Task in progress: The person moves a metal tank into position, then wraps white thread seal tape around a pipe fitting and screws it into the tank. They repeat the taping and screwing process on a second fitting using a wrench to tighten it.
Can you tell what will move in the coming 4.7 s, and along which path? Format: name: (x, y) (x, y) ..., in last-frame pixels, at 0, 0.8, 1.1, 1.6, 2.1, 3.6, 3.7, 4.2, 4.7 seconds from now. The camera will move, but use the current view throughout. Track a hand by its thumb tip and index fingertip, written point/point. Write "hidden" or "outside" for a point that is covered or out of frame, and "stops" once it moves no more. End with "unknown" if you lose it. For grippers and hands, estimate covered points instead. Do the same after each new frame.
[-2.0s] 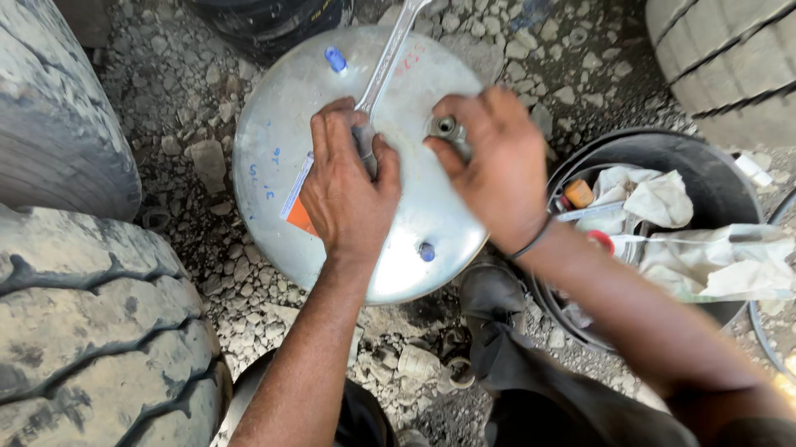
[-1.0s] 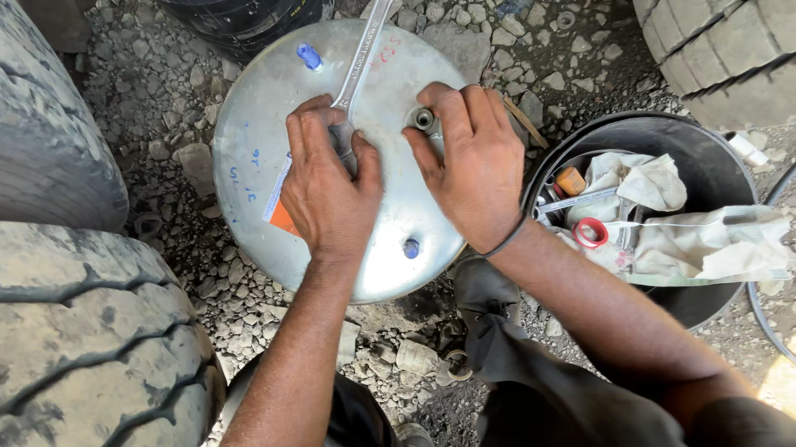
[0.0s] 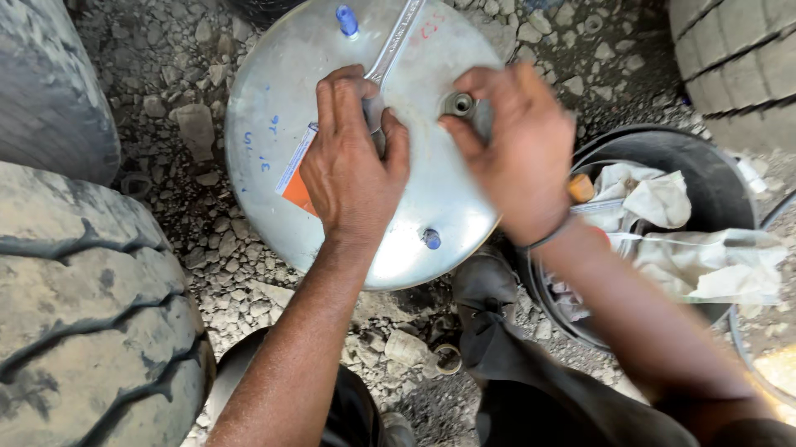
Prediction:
silver open-ended wrench: (396, 40) (392, 49) (393, 47) (397, 43) (404, 37) (421, 97) (420, 94) (411, 94) (407, 90)
metal hex pipe fitting: (461, 104) (460, 109) (457, 105) (449, 104) hidden hidden hidden (460, 124) (460, 124)
left hand: (385, 113)/(364, 94) (387, 116)/(368, 98) (386, 114)/(365, 94) (387, 114)/(363, 91) (388, 117)/(364, 88) (394, 131)/(376, 122) (393, 129)/(376, 127) (426, 149)/(408, 173) (417, 140)/(402, 160)
right hand: (438, 120)/(454, 76) (465, 127)/(460, 80) (458, 130)/(453, 87) (445, 122)/(453, 83) (453, 134)/(441, 109) (431, 102)/(440, 59) (436, 94)/(445, 52) (444, 79)/(453, 45) (456, 66)/(461, 50)

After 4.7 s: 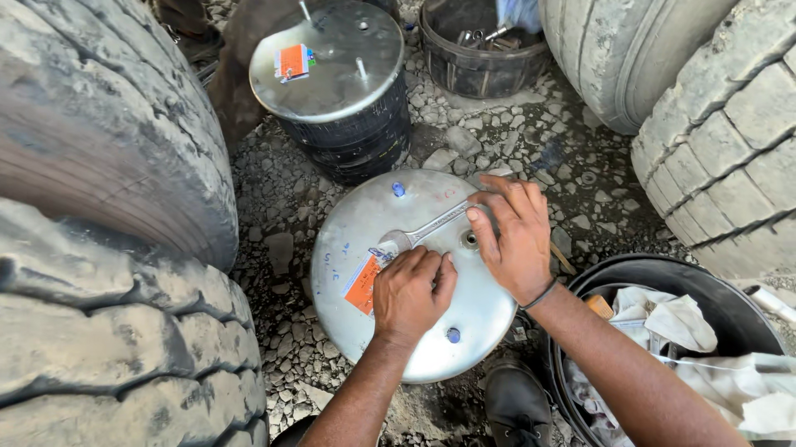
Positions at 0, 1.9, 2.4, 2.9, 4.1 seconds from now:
silver open-ended wrench: (440, 221) hidden (458, 230) stops
left hand: (446, 258)/(434, 271) (470, 270)/(464, 278) (485, 271)/(478, 281) (462, 272)/(452, 285) (455, 276)/(444, 290)

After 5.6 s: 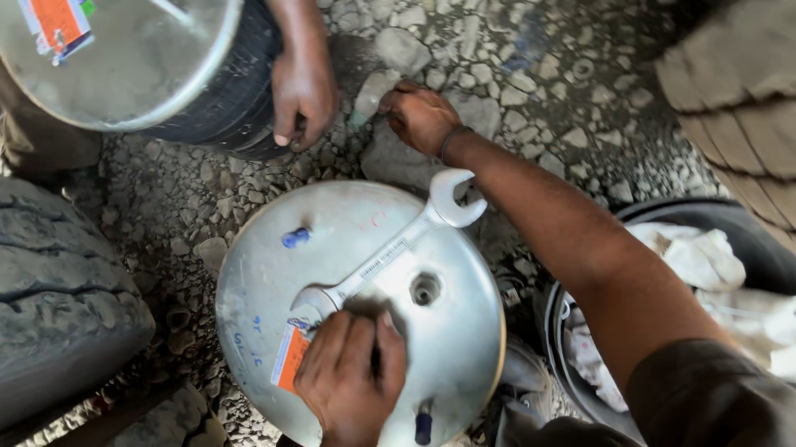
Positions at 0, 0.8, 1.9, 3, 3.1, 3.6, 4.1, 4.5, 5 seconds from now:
round threaded metal fitting: hidden (367, 96) (523, 207) (366, 376) (368, 371) (412, 340) (433, 349) (424, 379) (388, 398)
red spool of white thread seal tape: outside outside outside outside (671, 297) outside hidden hidden hidden
left hand: (383, 313)/(373, 340) (402, 312)/(391, 329) (389, 300)/(383, 307) (397, 378)/(370, 342) (399, 368)/(372, 338) (435, 338)/(414, 315) (447, 343)/(429, 326) (440, 373)/(417, 356) (403, 403)/(385, 397)
right hand: (402, 121)/(390, 109) (372, 102)/(368, 87) (557, 224)/(516, 191) (638, 248)/(648, 241) (619, 272)/(639, 258) (683, 304)/(672, 281) outside outside (564, 314)/(500, 278)

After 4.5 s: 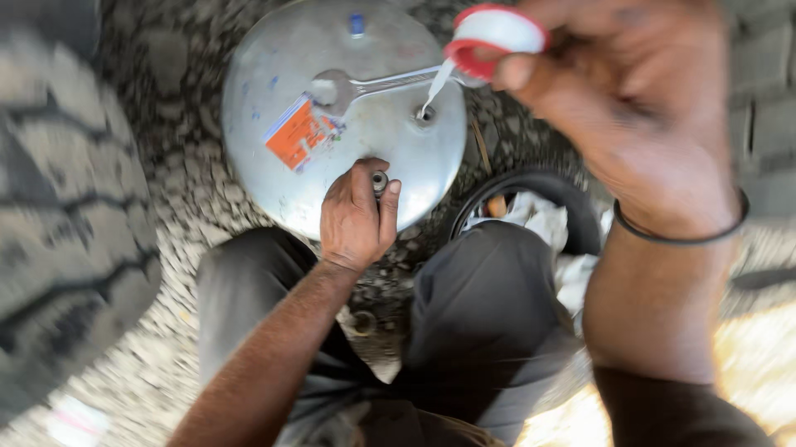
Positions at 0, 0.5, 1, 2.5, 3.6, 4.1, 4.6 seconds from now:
round threaded metal fitting: (378, 183) (340, 189) hidden hidden hidden (341, 139) (342, 119)
red spool of white thread seal tape: (495, 41) outside (488, 29) (426, 152) (465, 132) (478, 138) (483, 155)
left hand: (394, 182)/(381, 164) (353, 195)/(335, 190) (347, 187)/(324, 182) (328, 101)/(374, 87) (330, 102)/(348, 96) (317, 102)/(355, 104) (313, 94)/(354, 87)
right hand: (515, 60)/(504, 32) outside (518, 11)/outside (443, 163)/(420, 130) (495, 132)/(477, 126) (490, 146)/(483, 118) (479, 175)/(473, 145)

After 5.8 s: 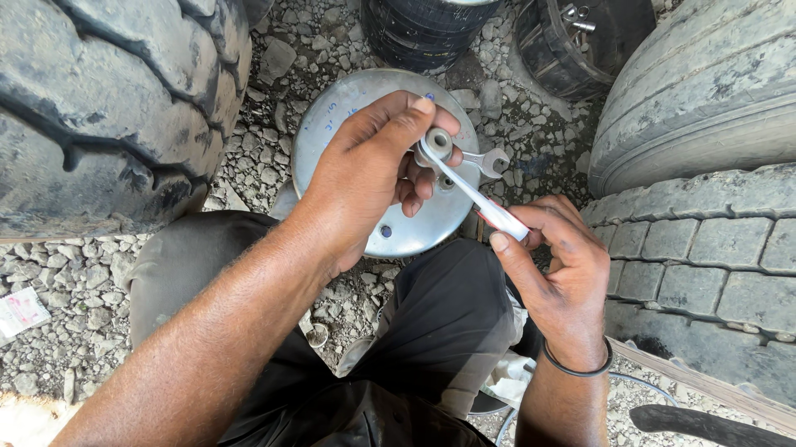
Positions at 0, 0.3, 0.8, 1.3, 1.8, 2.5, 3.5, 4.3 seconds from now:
round threaded metal fitting: (435, 144) (444, 141) (449, 147) (449, 172) (460, 174) (457, 176) (467, 185) (468, 193)
red spool of white thread seal tape: (506, 222) (508, 219) (519, 217) (498, 213) (498, 206) (504, 204) stops
left hand: (427, 110)/(451, 135) (447, 147)/(458, 134) (451, 144)/(462, 147) (447, 136)/(474, 177) (475, 156)/(466, 173) (453, 129)/(471, 186) (472, 164)/(475, 194) (471, 171)/(473, 188)
right hand: (491, 236)/(499, 216) (495, 235)/(503, 210) (508, 231)/(516, 210) (501, 223)/(507, 219) (500, 218)/(507, 215) (493, 217)/(504, 213) (494, 215)/(502, 212) (487, 214)/(499, 206)

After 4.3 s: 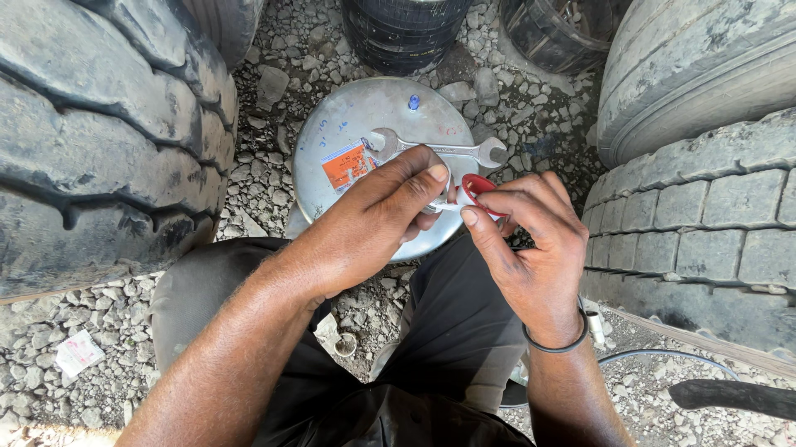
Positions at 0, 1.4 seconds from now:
round threaded metal fitting: (442, 192) (425, 190)
red spool of white thread seal tape: (480, 197) (456, 206)
left hand: (438, 172)/(449, 186) (428, 151)/(447, 186)
right hand: (464, 210)/(474, 201) (446, 214)/(457, 211)

